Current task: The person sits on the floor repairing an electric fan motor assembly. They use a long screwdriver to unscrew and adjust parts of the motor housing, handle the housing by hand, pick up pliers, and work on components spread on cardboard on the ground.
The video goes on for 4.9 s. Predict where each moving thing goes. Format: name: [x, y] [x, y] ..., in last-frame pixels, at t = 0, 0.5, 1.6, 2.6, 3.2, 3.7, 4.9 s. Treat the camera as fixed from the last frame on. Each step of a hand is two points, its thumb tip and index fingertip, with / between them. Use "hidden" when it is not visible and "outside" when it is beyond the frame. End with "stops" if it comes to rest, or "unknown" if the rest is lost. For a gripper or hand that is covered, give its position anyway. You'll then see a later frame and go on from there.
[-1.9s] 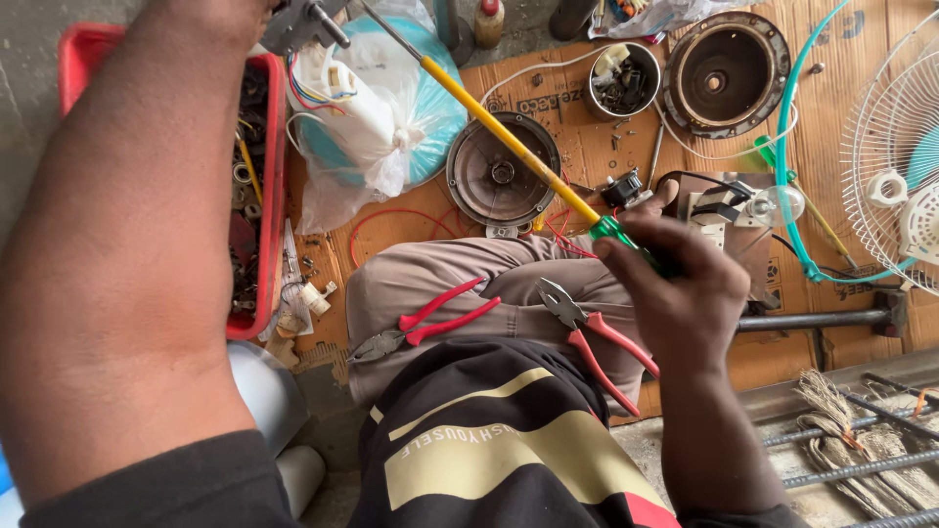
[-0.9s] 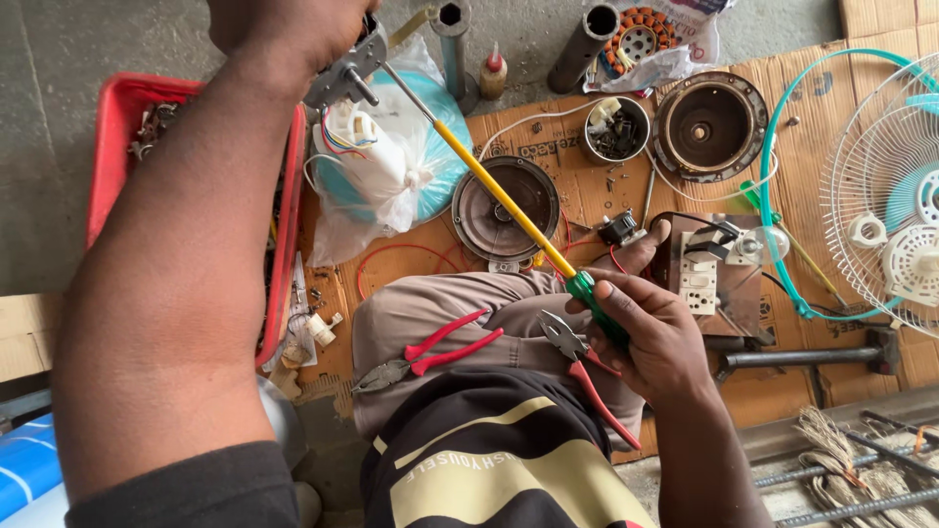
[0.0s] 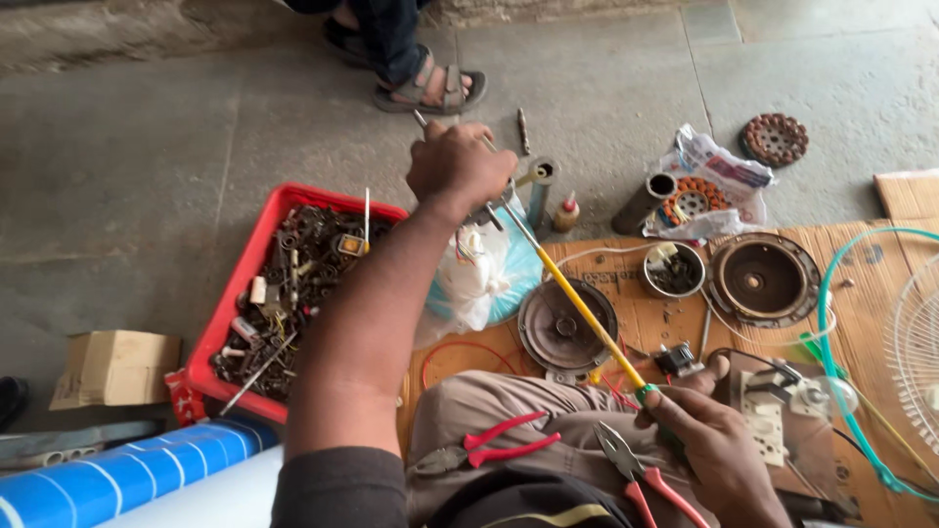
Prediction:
long yellow screwdriver with green handle: [590, 318] [589, 319] [591, 319] [592, 324] [612, 316] [606, 322] [594, 332]
metal fan motor assembly: [472, 179] [471, 157] stops
left hand: [504, 168]/[487, 144] [502, 137]/[486, 114] [498, 136]/[478, 110] [502, 138]/[482, 114] stops
right hand: [659, 397]/[647, 402] [659, 389]/[635, 390] [661, 372]/[638, 397] [660, 384]/[629, 390] [697, 388]/[664, 378] [685, 390]/[659, 380] [656, 396]/[626, 409]

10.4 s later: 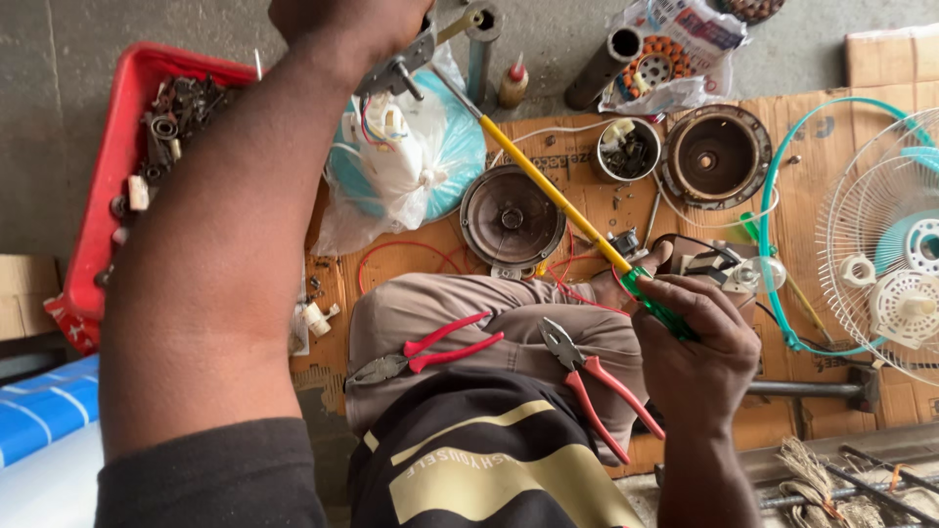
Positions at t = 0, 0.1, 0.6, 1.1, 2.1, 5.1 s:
long yellow screwdriver with green handle: [560, 202] [545, 200] [526, 230] [529, 227] [524, 227] [541, 226]
right hand: [642, 308]/[655, 280] [650, 301]/[647, 281] [605, 304]/[572, 304] [625, 306]/[602, 300] [610, 314]/[594, 310] [638, 325]/[604, 322]

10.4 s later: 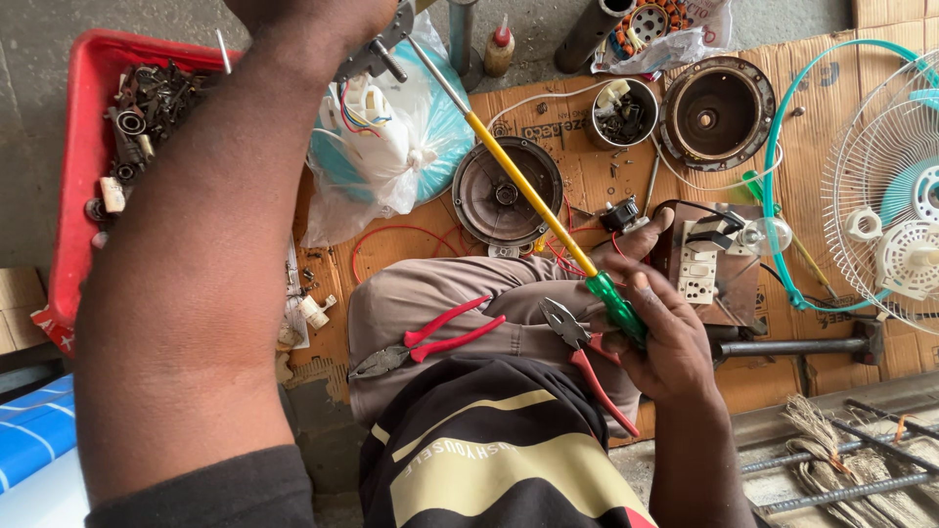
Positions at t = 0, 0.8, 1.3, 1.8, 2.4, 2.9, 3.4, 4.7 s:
long yellow screwdriver with green handle: [528, 194] [508, 242] [501, 284] stops
metal fan motor assembly: hidden hidden hidden hidden [340, 49] [340, 49] [318, 86] [402, 41]
right hand: [631, 286]/[608, 274] [588, 333]/[578, 309] [526, 278]/[523, 279] [401, 108]/[407, 107] [397, 115]/[394, 122] [390, 120]/[388, 131] [540, 220]/[539, 228] [362, 102]/outside

